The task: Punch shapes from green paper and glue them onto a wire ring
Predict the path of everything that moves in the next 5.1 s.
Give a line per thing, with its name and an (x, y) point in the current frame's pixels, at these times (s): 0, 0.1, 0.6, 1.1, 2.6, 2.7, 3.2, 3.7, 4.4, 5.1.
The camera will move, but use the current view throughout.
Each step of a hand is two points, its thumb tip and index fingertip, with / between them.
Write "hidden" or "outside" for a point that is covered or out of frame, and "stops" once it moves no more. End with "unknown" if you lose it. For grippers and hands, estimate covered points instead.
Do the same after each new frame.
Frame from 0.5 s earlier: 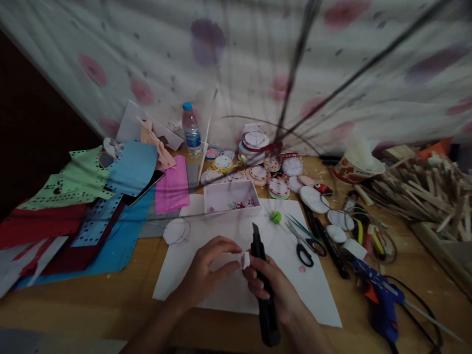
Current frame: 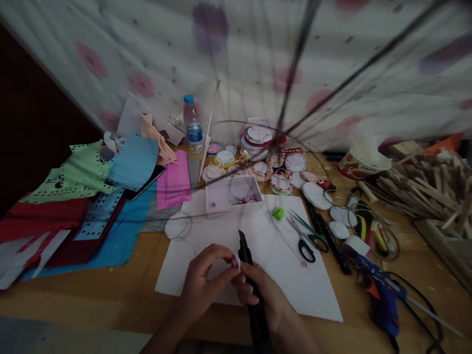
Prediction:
black utility knife: (252, 289) (254, 289) (258, 275) (258, 279) (250, 293) (251, 292) (250, 290) (248, 288) (251, 290) (250, 300)
small white plastic piece: (237, 262) (237, 260) (235, 257) hidden (232, 250) (233, 250) (232, 249) (231, 248) (232, 250) (227, 252)
left hand: (235, 267)/(234, 263) (235, 266)/(234, 265) (234, 262)/(238, 260) (233, 263)/(239, 259) (232, 255)/(237, 255) (232, 257)/(237, 255) (231, 256)/(239, 255) (230, 257)/(239, 255) (233, 254)/(238, 257) (230, 262)/(234, 267)
right hand: (237, 262)/(240, 271) (240, 257)/(240, 265) (241, 257)/(242, 257) (251, 277)/(250, 258) (251, 303)/(253, 268) (251, 301)/(253, 266) (252, 302)/(253, 267) (249, 300)/(250, 265) (252, 301)/(253, 268) (252, 310)/(246, 274)

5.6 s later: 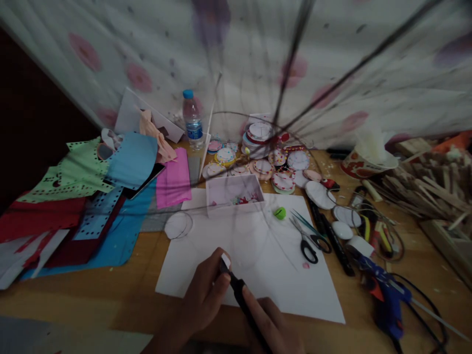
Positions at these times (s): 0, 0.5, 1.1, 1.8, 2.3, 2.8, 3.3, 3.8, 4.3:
black utility knife: (246, 310) (249, 314) (264, 296) (272, 242) stops
small white plastic piece: (225, 261) (225, 262) (216, 258) (236, 238) (237, 243) (236, 245) (237, 243) stops
left hand: (227, 273)/(229, 279) (220, 274)/(225, 254) (211, 260)/(220, 262) (234, 242)/(235, 249) (237, 248)/(235, 254) (236, 249)/(237, 253) (236, 246)/(234, 251) (239, 245)/(240, 246) (237, 247)/(238, 246)
right hand: (250, 320)/(240, 289) (250, 327)/(246, 284) (265, 314)/(257, 272) (235, 241)/(242, 251) (238, 255)/(240, 257) (239, 258)/(237, 258) (239, 244)/(243, 256) stops

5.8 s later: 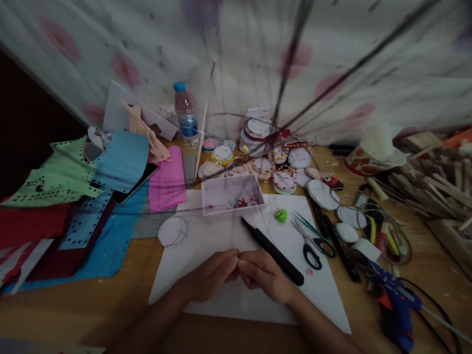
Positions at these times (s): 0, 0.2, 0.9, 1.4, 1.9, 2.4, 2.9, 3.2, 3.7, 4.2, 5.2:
small white plastic piece: hidden (239, 253) (240, 264) (239, 259) (236, 251) (236, 251) (235, 250) (235, 253) (238, 260) stops
left hand: (237, 256)/(234, 277) (237, 253)/(235, 264) (238, 266)/(232, 269) (235, 258)/(229, 268) (234, 246)/(231, 262) (236, 253)/(235, 275) (235, 253)/(230, 266) (235, 257)/(231, 266) (236, 262)/(234, 267) (233, 248)/(228, 261) (233, 252)/(231, 273)
right hand: (239, 259)/(249, 282) (242, 257)/(251, 275) (245, 269)/(245, 280) (244, 263)/(244, 275) (235, 255)/(238, 263) (236, 263)/(243, 282) (235, 253)/(240, 272) (234, 262)/(242, 273) (237, 262)/(245, 273) (234, 259)/(240, 274) (231, 262)/(240, 276)

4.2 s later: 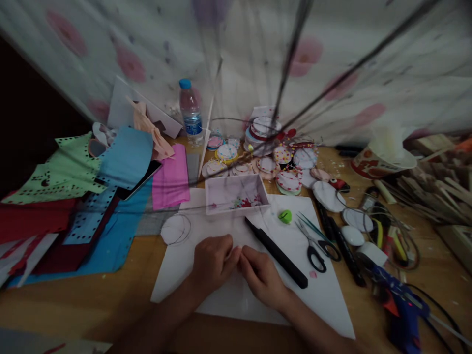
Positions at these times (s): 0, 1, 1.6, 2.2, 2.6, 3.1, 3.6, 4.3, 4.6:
black utility knife: (278, 254) (278, 254) (278, 254) (278, 254) (276, 255) (285, 268) (269, 284) (266, 294) (251, 303)
small white plastic piece: (241, 260) (239, 259) (239, 255) (226, 233) (225, 262) (223, 257) (222, 254) (224, 257) (224, 258)
left hand: (237, 248)/(232, 261) (238, 253)/(234, 273) (238, 244)/(230, 265) (229, 237)/(227, 236) (224, 265)/(230, 263) (222, 259)/(229, 260) (226, 257)/(228, 245) (223, 258)/(228, 257) (223, 259)/(227, 257)

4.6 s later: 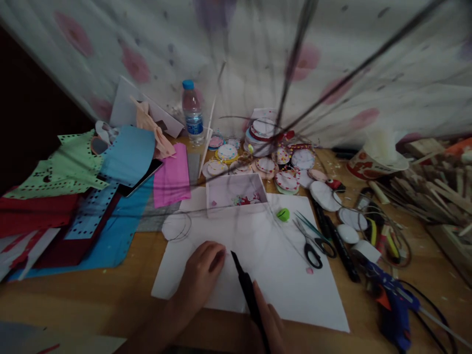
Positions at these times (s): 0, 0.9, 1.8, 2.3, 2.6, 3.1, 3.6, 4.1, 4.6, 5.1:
black utility knife: (250, 297) (245, 297) (245, 296) (244, 294) (247, 297) (278, 268) (274, 261) stops
small white plastic piece: (224, 254) (227, 255) (227, 256) (227, 256) (228, 255) (237, 262) (254, 284) (253, 275) (239, 273) (231, 283)
left hand: (223, 254)/(227, 252) (225, 256)/(229, 258) (224, 258)/(231, 258) (225, 258)/(232, 259) (226, 258)/(232, 258) (228, 264)/(225, 263) (244, 295)/(251, 298) (247, 282)/(249, 285) (241, 276)/(237, 300) (230, 294)/(233, 301)
right hand: (257, 318)/(255, 285) (256, 318)/(250, 283) (257, 320)/(250, 281) (261, 326)/(245, 280) (257, 324)/(251, 285) (280, 282)/(276, 264) (258, 294)/(244, 291) (256, 279)/(247, 287) (247, 283)/(248, 294) (234, 290)/(240, 305)

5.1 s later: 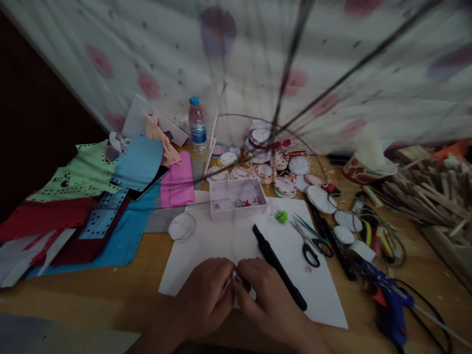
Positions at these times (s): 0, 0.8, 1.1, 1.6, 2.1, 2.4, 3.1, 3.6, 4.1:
small white plastic piece: (234, 275) hidden hidden (236, 295) (243, 251) (245, 254) (244, 259) (239, 246) hidden
left hand: (233, 285)/(236, 290) (238, 329)/(248, 307) (244, 320)/(254, 303) (237, 285)/(245, 313) (241, 254)/(251, 247) (242, 261)/(253, 251) (236, 267)/(250, 247) (236, 251)/(244, 247) (243, 242)/(238, 255)
right hand: (237, 282)/(242, 294) (250, 317)/(243, 328) (257, 314)/(254, 333) unknown

